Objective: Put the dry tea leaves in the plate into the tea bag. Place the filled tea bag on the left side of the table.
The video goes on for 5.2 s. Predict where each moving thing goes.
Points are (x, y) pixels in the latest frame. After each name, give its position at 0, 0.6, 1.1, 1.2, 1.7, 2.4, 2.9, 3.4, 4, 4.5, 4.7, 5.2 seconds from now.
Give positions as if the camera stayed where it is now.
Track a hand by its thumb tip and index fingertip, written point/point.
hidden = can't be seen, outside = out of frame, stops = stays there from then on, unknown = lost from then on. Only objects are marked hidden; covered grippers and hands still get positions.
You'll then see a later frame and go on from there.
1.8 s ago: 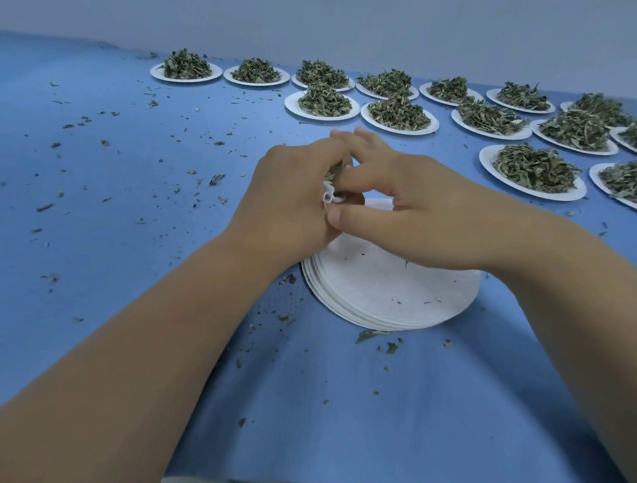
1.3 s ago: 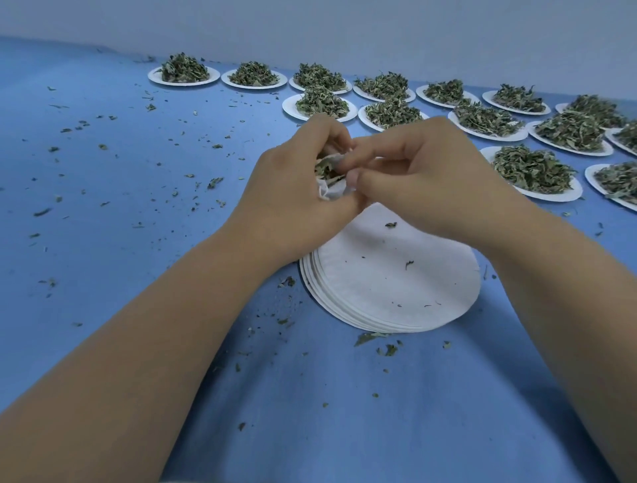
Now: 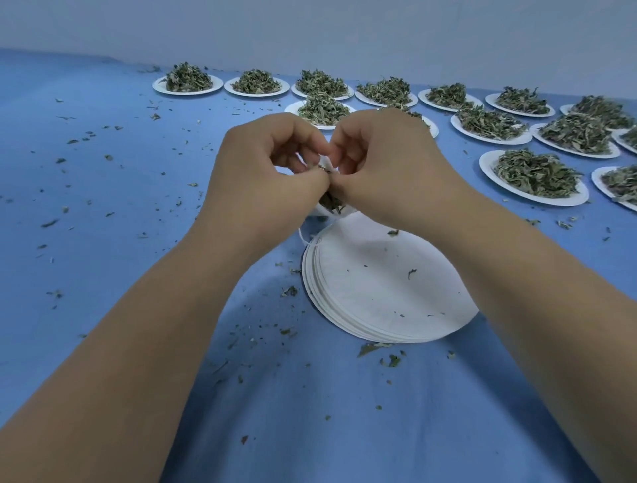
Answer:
white drawstring tea bag: (330, 191) (314, 177) (308, 180) (310, 183) (296, 178) (266, 123) (147, 107) (143, 115) (152, 105) (151, 96) (103, 91) outside
white paper plate: (187, 86) (187, 86) (187, 86) (187, 86) (187, 86) (187, 86) (187, 86) (186, 83) (211, 105) (233, 134) (159, 74) (159, 74)
heap of dry tea leaves: (187, 79) (187, 79) (187, 79) (187, 79) (187, 79) (187, 79) (187, 79) (190, 79) (221, 104) (247, 135) (246, 101) (246, 101)
left hand: (319, 175)/(331, 156) (302, 164)/(297, 153) (277, 174)/(260, 175) (277, 177)/(263, 171) (287, 160)/(249, 162) (281, 153)/(227, 17) (111, 117)/(101, 97) (124, 112)/(95, 107) (134, 100)/(107, 102) (144, 99)/(121, 98) (93, 69)/(87, 78) outside
right hand: (330, 178)/(331, 169) (312, 167)/(314, 151) (299, 168)/(298, 130) (298, 172)/(289, 142) (277, 176)/(273, 157) (235, 107)/(249, 106) (166, 64)/(158, 64) (180, 102)/(196, 111) (201, 125)/(223, 127) (234, 128)/(229, 132) (78, 136)/(87, 89) outside

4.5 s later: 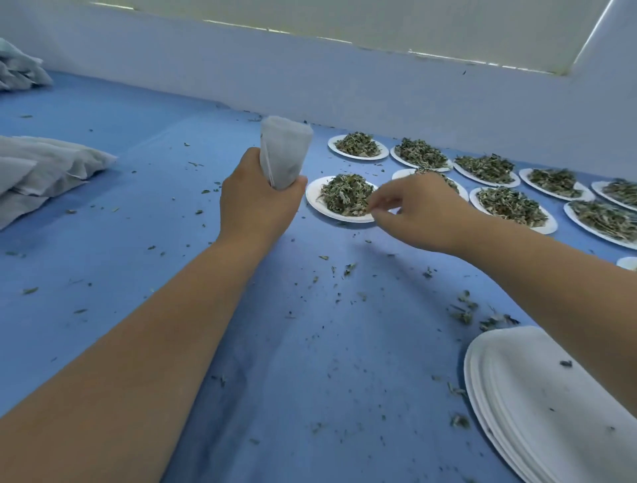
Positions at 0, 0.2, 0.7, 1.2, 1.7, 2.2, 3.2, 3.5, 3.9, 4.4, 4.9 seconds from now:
white drawstring tea bag: (283, 159) (242, 150) (110, 110) (120, 140) stops
white paper plate: (346, 200) (296, 141) (296, 141) (296, 141) (296, 141) (353, 202) (548, 356) (565, 375) (552, 391) stops
heap of dry tea leaves: (346, 194) (350, 163) (350, 163) (350, 163) (350, 163) (352, 195) (532, 334) (551, 358) (545, 382) stops
left hand: (301, 175)/(279, 171) (269, 148)/(254, 151) (95, 143)/(86, 147) (132, 155)/(130, 148) (274, 183)/(276, 173) (312, 177)/(307, 178) (479, 285)/(481, 279) (510, 301)/(500, 289) (618, 326)/(578, 309) outside outside
right hand: (377, 210)/(367, 211) (250, 212)/(258, 164) (131, 142)/(129, 126) (139, 131)/(143, 118) (338, 174)/(334, 163) (390, 195)/(387, 193) outside outside outside outside outside

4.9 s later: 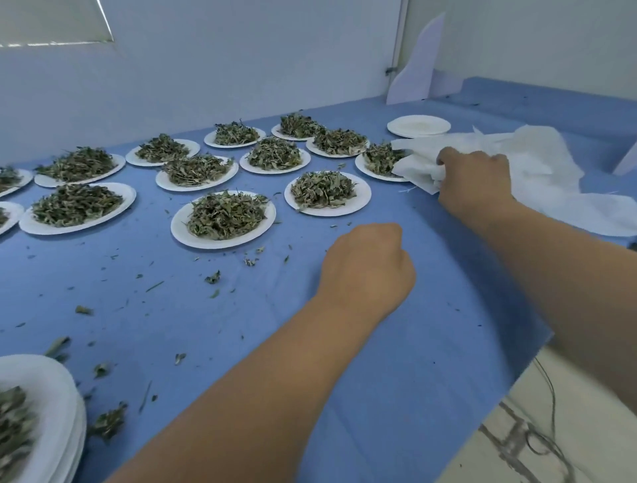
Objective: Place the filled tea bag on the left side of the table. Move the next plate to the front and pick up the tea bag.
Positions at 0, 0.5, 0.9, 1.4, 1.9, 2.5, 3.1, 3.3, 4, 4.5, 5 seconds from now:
white drawstring tea bag: (428, 167) (397, 189) (277, 200) outside hidden hidden outside outside outside outside hidden
left hand: (389, 245)/(389, 251) (374, 197)/(370, 193) (251, 176)/(260, 175) outside unknown
right hand: (456, 186)/(446, 169) (393, 170)/(397, 169) (292, 143)/(293, 122) outside unknown

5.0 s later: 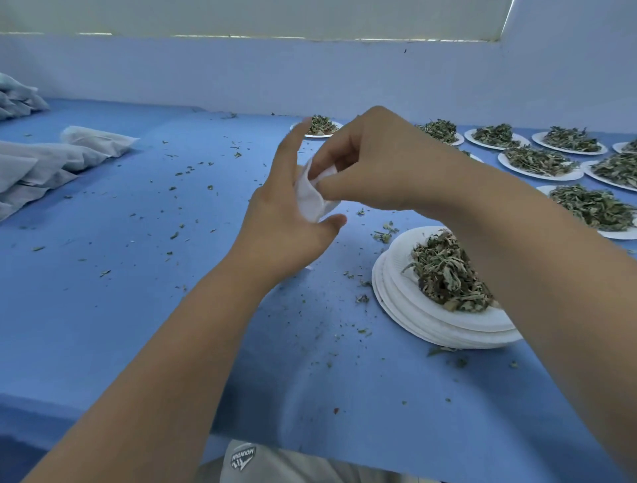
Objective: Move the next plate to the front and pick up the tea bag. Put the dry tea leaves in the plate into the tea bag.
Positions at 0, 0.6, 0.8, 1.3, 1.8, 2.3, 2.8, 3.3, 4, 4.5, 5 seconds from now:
white drawstring tea bag: (314, 194) (355, 182) (378, 173) (379, 200) (393, 224) (395, 222) (407, 224) (421, 223) (418, 224) (410, 215) (407, 223)
heap of dry tea leaves: (450, 272) (450, 272) (450, 272) (450, 272) (458, 268) (458, 259) (461, 267) (466, 274) (466, 277) (464, 274) (465, 269)
left hand: (342, 215)/(310, 121) (351, 199)/(356, 176) (370, 190)/(385, 162) (370, 217)/(382, 191) (367, 243)/(392, 222) (380, 242)/(393, 218) (411, 243)/(403, 225) (422, 242)/(417, 224) (416, 237)/(419, 227) (408, 227)/(407, 220) (410, 237)/(406, 224)
right hand: (326, 186)/(307, 187) (402, 205)/(381, 218) (411, 209)/(410, 205) (454, 223)/(436, 203) (454, 274)/(431, 244) (460, 221)/(452, 206) (446, 233)/(444, 217) (450, 221)/(441, 205) (435, 228)/(434, 225) (455, 252)/(411, 250) (452, 263)/(438, 242)

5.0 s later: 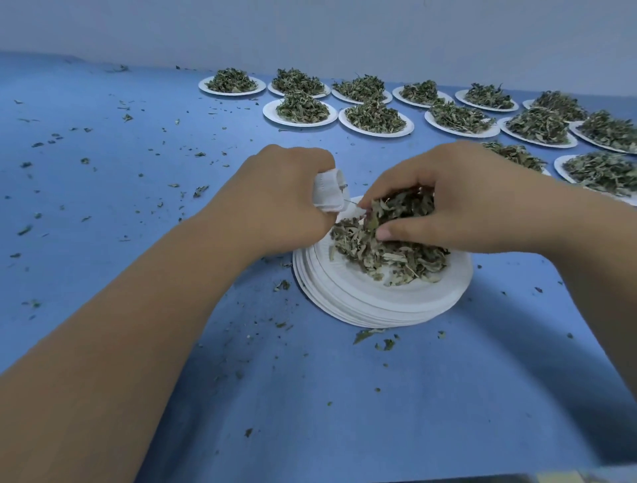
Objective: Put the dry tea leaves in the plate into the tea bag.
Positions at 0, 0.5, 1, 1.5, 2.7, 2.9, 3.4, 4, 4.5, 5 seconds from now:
white drawstring tea bag: (328, 190) (341, 193) (339, 187) (341, 186) (334, 188) (342, 197) (355, 197) (353, 201) (341, 199) (334, 200)
heap of dry tea leaves: (390, 239) (387, 240) (389, 241) (391, 242) (390, 244) (383, 246) (387, 245) (388, 245) (380, 239) (378, 231)
left hand: (332, 207)/(328, 192) (336, 209)/(322, 199) (332, 201)/(319, 193) (336, 197)/(322, 190) (331, 199)/(327, 194) (332, 208)/(334, 197) (347, 209)/(339, 198) (341, 212)/(335, 196) (333, 206)/(336, 180) (330, 213)/(341, 187)
right hand: (376, 234)/(361, 210) (358, 190)/(369, 176) (354, 181)/(360, 178) (359, 191)/(360, 177) (395, 221)/(377, 188) (402, 256)/(380, 230) (371, 201)/(381, 185) (363, 200)/(382, 160) (372, 185)/(379, 157) (377, 243)/(384, 221)

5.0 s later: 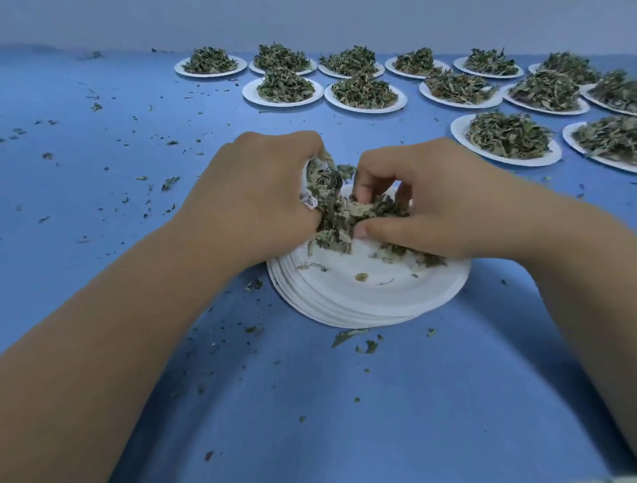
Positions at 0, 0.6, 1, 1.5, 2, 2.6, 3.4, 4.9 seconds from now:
white drawstring tea bag: (310, 186) (312, 187) (315, 187) (325, 194) (321, 191) (329, 190) (349, 164) (334, 160)
heap of dry tea leaves: (358, 219) (361, 208) (366, 211) (363, 210) (345, 215) (350, 219) (356, 209) (350, 212)
left hand: (306, 200)/(317, 171) (311, 198)/(319, 168) (311, 196)/(318, 162) (298, 198)/(313, 166) (296, 197)/(300, 167) (319, 203)/(337, 175) (327, 160)/(324, 158) (319, 150)/(308, 152)
right hand: (358, 232)/(366, 207) (334, 236)/(337, 200) (345, 238)/(341, 185) (380, 189)/(372, 162) (353, 205)/(326, 179) (335, 192)/(321, 126) (354, 162)/(363, 150) (342, 145)/(351, 136)

